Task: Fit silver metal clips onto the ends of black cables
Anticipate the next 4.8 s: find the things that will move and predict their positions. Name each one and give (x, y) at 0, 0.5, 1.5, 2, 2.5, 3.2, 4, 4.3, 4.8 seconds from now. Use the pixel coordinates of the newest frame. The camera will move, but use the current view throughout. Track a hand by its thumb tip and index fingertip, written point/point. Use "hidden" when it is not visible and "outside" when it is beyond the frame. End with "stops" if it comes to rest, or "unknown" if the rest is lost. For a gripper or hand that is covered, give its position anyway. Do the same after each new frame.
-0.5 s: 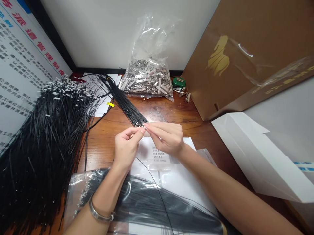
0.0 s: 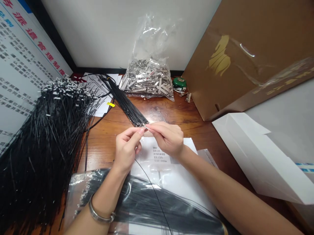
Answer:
single thin black cable: (152, 184) (150, 184) (130, 176) (118, 196) (20, 234) hidden hidden hidden hidden
long clear plastic bag: (145, 203) (145, 203) (145, 203) (145, 203) (150, 226) outside outside outside outside
thick banded bundle of black cables: (150, 206) (150, 206) (150, 206) (150, 206) (150, 206) (151, 221) outside outside outside
left hand: (143, 128)/(146, 132) (145, 129)/(145, 132) (136, 123)/(139, 131) (127, 122)/(132, 131) outside/(26, 135) outside outside (104, 222)/outside (106, 188)/(114, 190)
right hand: (151, 130)/(144, 129) (150, 130)/(145, 127) (195, 109)/(198, 104) (147, 150)/(148, 132) (135, 168)/(137, 149) (136, 196)/(145, 194) (228, 229)/outside outside (222, 220)/(222, 194)

